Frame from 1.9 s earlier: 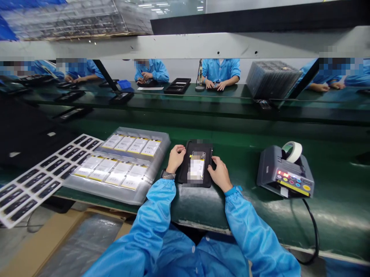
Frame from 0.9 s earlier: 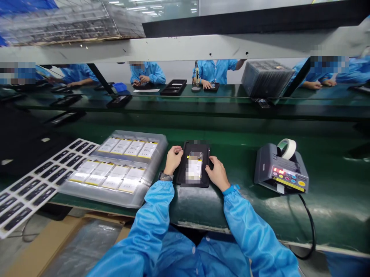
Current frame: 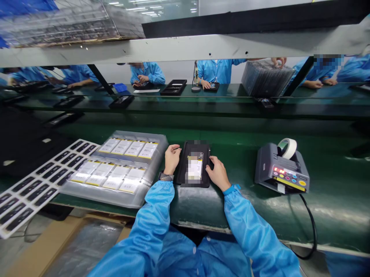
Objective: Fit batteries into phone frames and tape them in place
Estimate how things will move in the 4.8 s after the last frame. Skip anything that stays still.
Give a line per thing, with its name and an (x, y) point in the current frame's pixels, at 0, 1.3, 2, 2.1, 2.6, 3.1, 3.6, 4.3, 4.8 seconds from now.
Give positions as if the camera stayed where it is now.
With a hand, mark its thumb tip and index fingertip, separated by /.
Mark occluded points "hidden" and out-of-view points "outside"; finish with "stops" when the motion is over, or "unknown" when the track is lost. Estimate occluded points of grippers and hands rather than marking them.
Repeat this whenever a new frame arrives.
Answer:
phone frame with white battery: (195, 168) (195, 168) (195, 168) (195, 168) (195, 168) (195, 168) (198, 161) (193, 157) (191, 153)
left hand: (180, 149)/(179, 147) (184, 153)/(181, 147) (187, 156)/(184, 149) (193, 160)/(187, 150) (201, 172)/(195, 153) (204, 171)/(194, 153) (205, 171)/(191, 148) (193, 155)/(194, 151) (184, 150)/(196, 147)

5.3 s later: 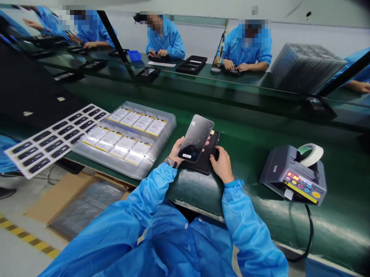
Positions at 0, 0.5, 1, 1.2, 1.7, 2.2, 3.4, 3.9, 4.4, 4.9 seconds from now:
phone frame with white battery: (196, 138) (194, 141) (193, 141) (193, 140) (194, 140) (195, 139) (199, 141) (203, 144) (202, 143) (201, 142)
left hand: (185, 134)/(201, 134) (183, 138)/(198, 136) (183, 135)/(198, 133) (184, 134)/(198, 132) (186, 133)/(200, 133) (188, 131)/(200, 131) (191, 138)/(199, 133) (194, 141)/(200, 135) (193, 141)/(200, 135) (202, 145)/(197, 131)
right hand: (212, 155)/(214, 147) (212, 155)/(214, 148) (212, 155)/(214, 148) (212, 155)/(214, 148) (212, 155)/(214, 148) (212, 155)/(214, 148) (216, 152)/(219, 142) (198, 161)/(199, 147) (214, 154)/(217, 143) (216, 153)/(217, 148)

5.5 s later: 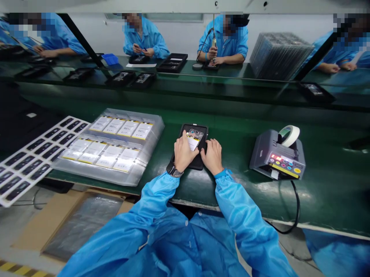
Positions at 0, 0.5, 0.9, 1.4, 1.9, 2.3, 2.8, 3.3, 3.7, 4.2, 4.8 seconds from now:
left hand: (195, 149)/(185, 130) (196, 144)/(184, 131) (185, 133)/(185, 130) (190, 144)/(185, 129) (187, 145)/(184, 129) (187, 146)/(184, 130) (185, 140)/(182, 130) (177, 131)/(179, 132) (179, 132)/(176, 132) (179, 134)/(177, 134) (181, 134)/(179, 134)
right hand: (204, 149)/(205, 142) (203, 150)/(205, 142) (203, 150)/(202, 144) (200, 151)/(201, 143) (193, 157)/(199, 142) (194, 157)/(199, 142) (195, 153)/(199, 142) (201, 150)/(201, 141) (201, 149)/(200, 141) (200, 150)/(200, 142) (191, 158)/(199, 142)

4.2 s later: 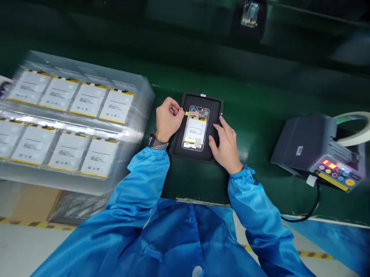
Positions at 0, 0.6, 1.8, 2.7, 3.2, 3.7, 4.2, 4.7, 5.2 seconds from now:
left hand: (180, 111)/(177, 111) (182, 110)/(180, 111) (183, 110)/(180, 112) (184, 123)/(184, 115) (184, 123)/(185, 115) (184, 121)/(188, 117) (182, 120)/(187, 118) (184, 120)/(187, 117) (186, 120)/(186, 117)
right hand: (212, 137)/(212, 125) (198, 147)/(209, 125) (201, 144)/(208, 125) (201, 144)/(208, 127) (202, 144)/(208, 126) (201, 143)/(207, 126) (201, 143)/(207, 126) (201, 143)/(207, 126) (197, 148)/(206, 126)

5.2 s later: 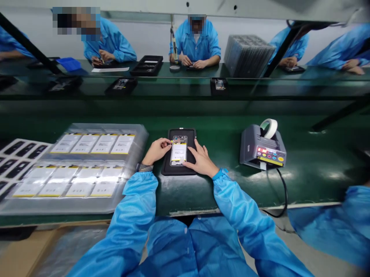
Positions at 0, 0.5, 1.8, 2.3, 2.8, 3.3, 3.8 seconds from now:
left hand: (172, 145)/(172, 144) (170, 143)/(168, 138) unknown
right hand: (183, 164)/(188, 148) (188, 180)/(188, 147) (179, 175)/(181, 149) (178, 176)/(181, 148) (181, 176)/(183, 148) (182, 172)/(184, 147) (188, 160)/(187, 150)

